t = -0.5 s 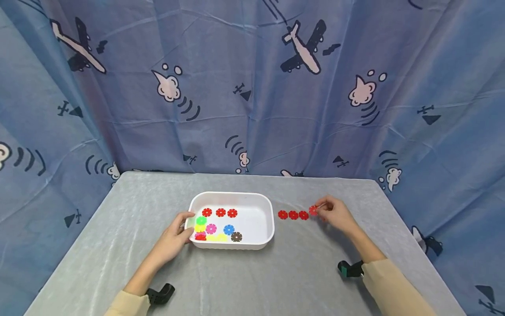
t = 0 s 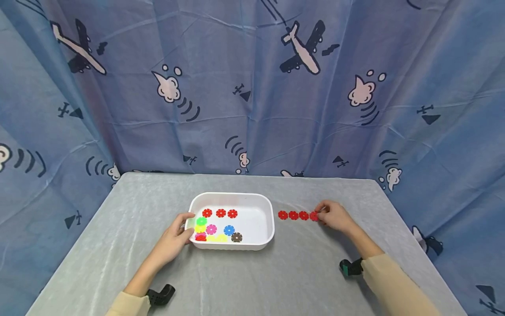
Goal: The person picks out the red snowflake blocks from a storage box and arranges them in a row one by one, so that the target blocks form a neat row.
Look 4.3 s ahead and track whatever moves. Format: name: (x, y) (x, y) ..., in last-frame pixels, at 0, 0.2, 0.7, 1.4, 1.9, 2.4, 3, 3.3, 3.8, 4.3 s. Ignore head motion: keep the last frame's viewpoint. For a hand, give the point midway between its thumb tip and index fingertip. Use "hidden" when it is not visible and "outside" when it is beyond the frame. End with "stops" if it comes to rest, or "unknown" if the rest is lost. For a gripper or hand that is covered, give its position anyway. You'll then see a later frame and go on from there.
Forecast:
right hand: (325, 214) (325, 213) (318, 201) (277, 200) (245, 210) (224, 223) (212, 234) (211, 236) (211, 236) (216, 230)

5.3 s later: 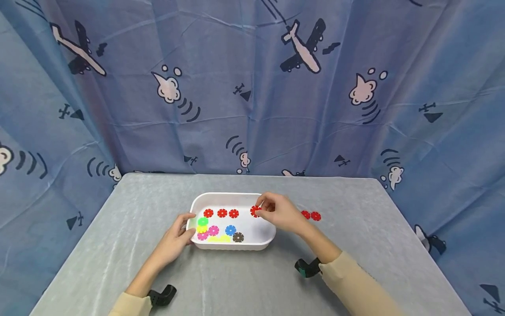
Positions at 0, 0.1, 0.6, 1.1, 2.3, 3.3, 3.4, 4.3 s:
red snowflake block: (256, 212) (262, 211) (299, 210) (323, 209) (326, 217) stops
right hand: (265, 210) (272, 210) (308, 209) (333, 207) (323, 198) (264, 201) (259, 203) (241, 206)

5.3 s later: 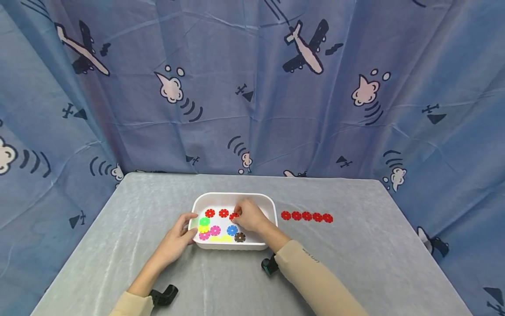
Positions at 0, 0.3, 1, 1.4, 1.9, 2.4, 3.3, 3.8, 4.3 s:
red snowflake block: (234, 217) (234, 218) (233, 218) (233, 218) (232, 216) (232, 209) (285, 212) (325, 209) (336, 214)
right hand: (242, 218) (242, 219) (242, 220) (242, 218) (241, 216) (242, 210) (295, 212) (335, 208) (346, 212)

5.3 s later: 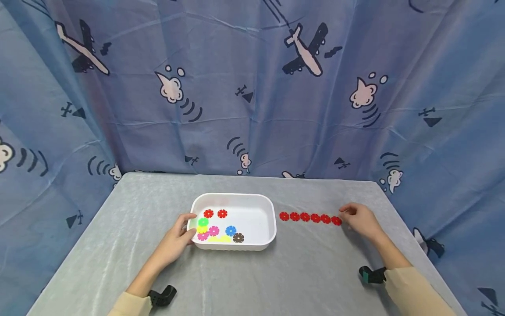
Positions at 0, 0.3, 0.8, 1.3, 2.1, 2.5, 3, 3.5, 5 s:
right hand: (347, 213) (334, 206) (302, 199) (272, 200) (237, 206) (233, 209) (231, 213) stops

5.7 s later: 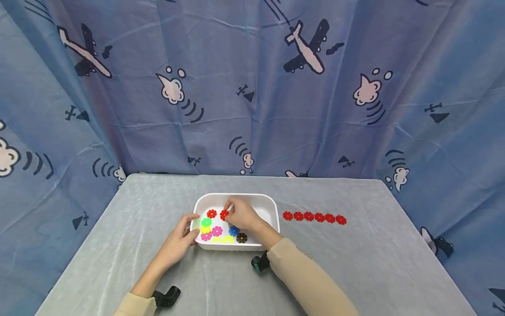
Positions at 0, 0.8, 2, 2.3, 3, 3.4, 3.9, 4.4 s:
red snowflake block: (224, 215) (230, 210) (317, 210) (335, 207) (352, 218) stops
right hand: (235, 214) (241, 210) (328, 210) (345, 206) (363, 217) (365, 218) (345, 203) (312, 200)

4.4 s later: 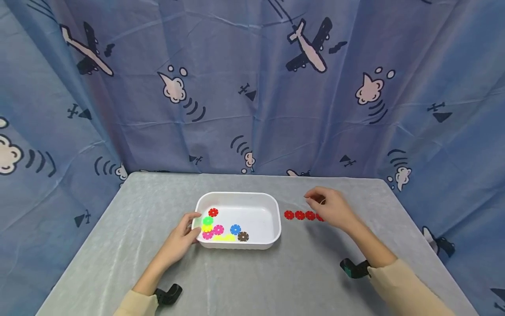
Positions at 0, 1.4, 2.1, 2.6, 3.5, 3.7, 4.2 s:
right hand: (314, 200) (239, 203) (224, 210) (224, 212) (223, 216) stops

